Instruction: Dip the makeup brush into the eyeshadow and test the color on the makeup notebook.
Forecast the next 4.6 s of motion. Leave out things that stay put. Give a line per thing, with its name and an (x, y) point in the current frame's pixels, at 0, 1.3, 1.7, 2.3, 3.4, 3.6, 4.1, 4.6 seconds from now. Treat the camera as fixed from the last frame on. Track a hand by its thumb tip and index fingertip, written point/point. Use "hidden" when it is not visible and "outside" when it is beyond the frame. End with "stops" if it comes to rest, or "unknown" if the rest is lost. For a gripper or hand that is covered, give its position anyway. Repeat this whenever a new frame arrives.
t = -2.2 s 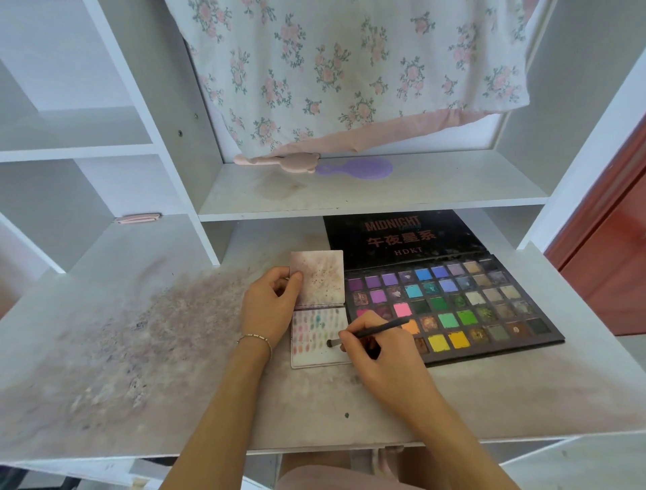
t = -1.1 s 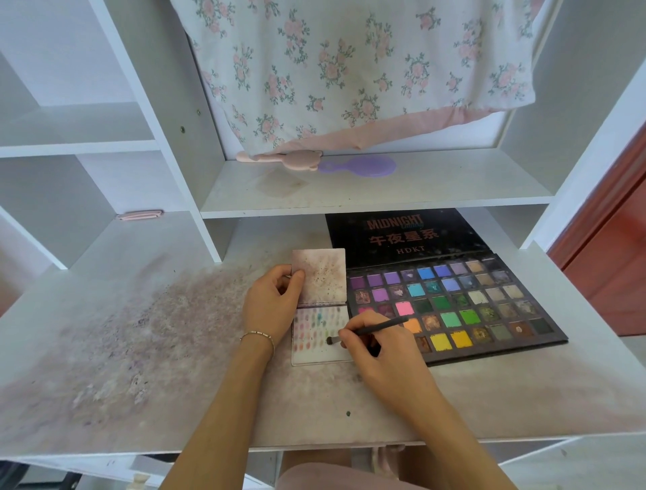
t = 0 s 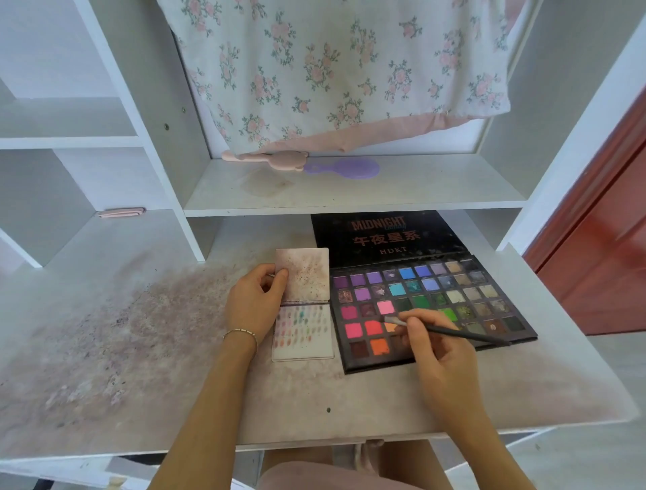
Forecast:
black makeup brush: (447, 332) (532, 316) (503, 317) (356, 323) (348, 326) (349, 324) (350, 325) (434, 324)
right hand: (405, 314)/(399, 317) (497, 315)/(489, 317) (461, 316)/(456, 324) (326, 318)/(322, 326) (321, 322)/(315, 321) (321, 322)/(315, 319) (322, 323)/(315, 322) (398, 306)/(383, 312)

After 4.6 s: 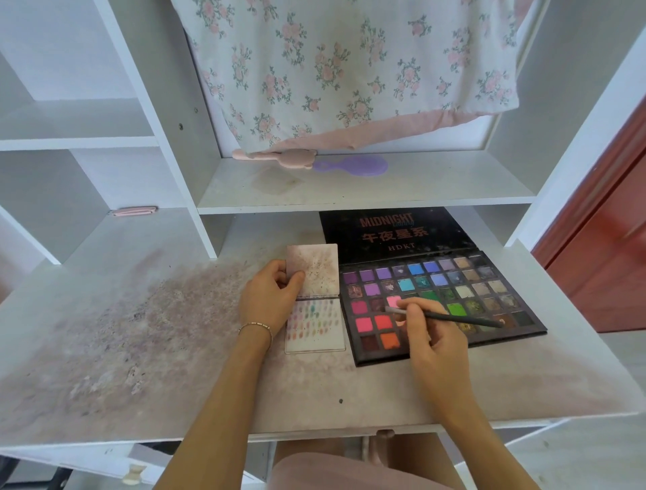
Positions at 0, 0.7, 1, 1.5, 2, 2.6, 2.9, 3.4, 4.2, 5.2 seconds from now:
black makeup brush: (444, 317) (572, 310) (557, 309) (559, 309) (443, 318) (362, 316) (360, 317) (360, 318) (381, 313) (571, 311)
right hand: (408, 300)/(394, 305) (543, 307)/(527, 306) (530, 304)/(519, 306) (529, 306)/(518, 308) (411, 312)/(402, 317) (337, 314)/(331, 310) (336, 315)/(330, 311) (336, 316)/(330, 312) (354, 313)/(348, 314) (544, 305)/(530, 305)

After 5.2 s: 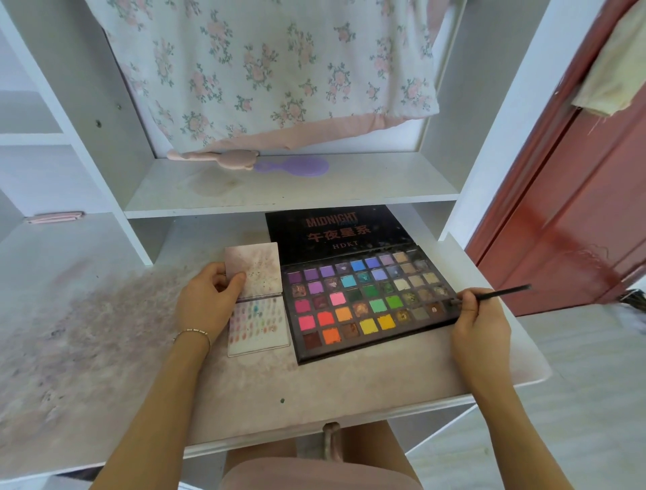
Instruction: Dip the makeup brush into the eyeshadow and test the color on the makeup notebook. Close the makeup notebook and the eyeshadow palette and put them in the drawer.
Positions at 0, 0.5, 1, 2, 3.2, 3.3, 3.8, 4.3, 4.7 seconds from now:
black makeup brush: (489, 295) (489, 295) (395, 300) (306, 308) (340, 296) (341, 294) (339, 293) (237, 288) (214, 290)
small makeup swatch notebook: (255, 298) (255, 298) (257, 298) (261, 298) (259, 298) (258, 299) (262, 326) (193, 308) (195, 305)
left hand: (242, 269)/(234, 268) (241, 269)/(235, 267) (242, 267)/(235, 268) (242, 269)/(238, 272) (235, 258)/(240, 269) (212, 251)/(236, 265) (254, 334)/(258, 312) (165, 316)/(180, 293) (167, 315)/(176, 287)
right hand: (467, 292)/(456, 293) (467, 293)/(459, 297) (365, 299)/(357, 307) (282, 311)/(280, 315) (315, 294)/(305, 307) (317, 292)/(308, 306) (317, 291)/(309, 308) (223, 290)/(229, 285) (199, 283)/(213, 265)

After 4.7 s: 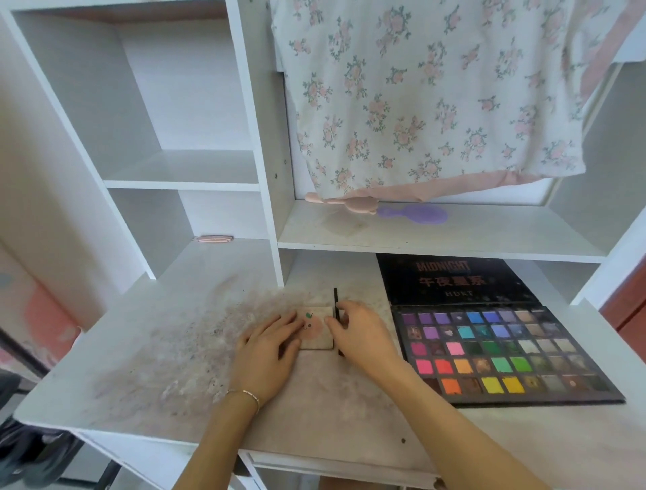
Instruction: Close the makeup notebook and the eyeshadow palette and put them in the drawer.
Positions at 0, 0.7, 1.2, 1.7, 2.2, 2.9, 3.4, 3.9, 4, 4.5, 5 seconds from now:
small makeup swatch notebook: (312, 328) (319, 325) (311, 310) stops
black Midnight eyeshadow palette: (480, 323) (484, 336) (481, 399) (480, 403) (481, 390) (479, 371) (453, 348) (448, 338) stops
white desk drawer: (414, 482) (414, 482) (414, 482) (414, 482) (414, 482) (414, 482) (414, 482) (414, 482) (414, 482) (440, 475) outside
left hand: (297, 334)/(305, 310) (327, 326)/(327, 309) (397, 348)/(384, 318) (400, 345)/(385, 317) (386, 303)/(380, 283) (382, 359)/(390, 340) (386, 379)/(387, 352) (402, 443)/(404, 421) (405, 462)/(406, 439) (405, 456)/(406, 433) (406, 452)/(405, 428)
right hand: (327, 310)/(335, 295) (431, 324)/(424, 304) (502, 355)/(500, 328) (550, 326)/(552, 320) (566, 309)/(562, 300) (582, 361)/(575, 334) (539, 387)/(536, 352) (514, 462)/(505, 449) outside (437, 480)/outside outside

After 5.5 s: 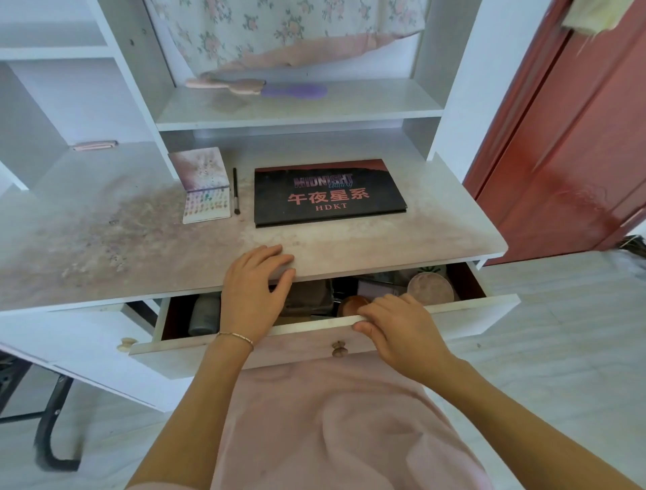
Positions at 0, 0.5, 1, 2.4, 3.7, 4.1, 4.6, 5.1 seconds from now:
black Midnight eyeshadow palette: (327, 192) (327, 192) (327, 192) (326, 274) (315, 321) (315, 317) (313, 314) hidden
white desk drawer: (333, 321) (337, 360) (337, 354) (337, 354) (337, 354) (337, 354) (341, 351) (329, 300)
left hand: (290, 269)/(290, 255) (289, 270)/(289, 256) (288, 273)/(289, 259) (243, 288)/(234, 269) (254, 317)/(245, 299) (281, 354)/(271, 318) (286, 386)/(273, 382) (280, 293)/(266, 251)
right hand: (354, 324)/(359, 322) (370, 384)/(377, 385) (354, 218)/(345, 215) (403, 303)/(395, 291) (382, 301)/(380, 293) (360, 353)/(354, 331) (361, 361)/(376, 358) (338, 280)/(348, 248)

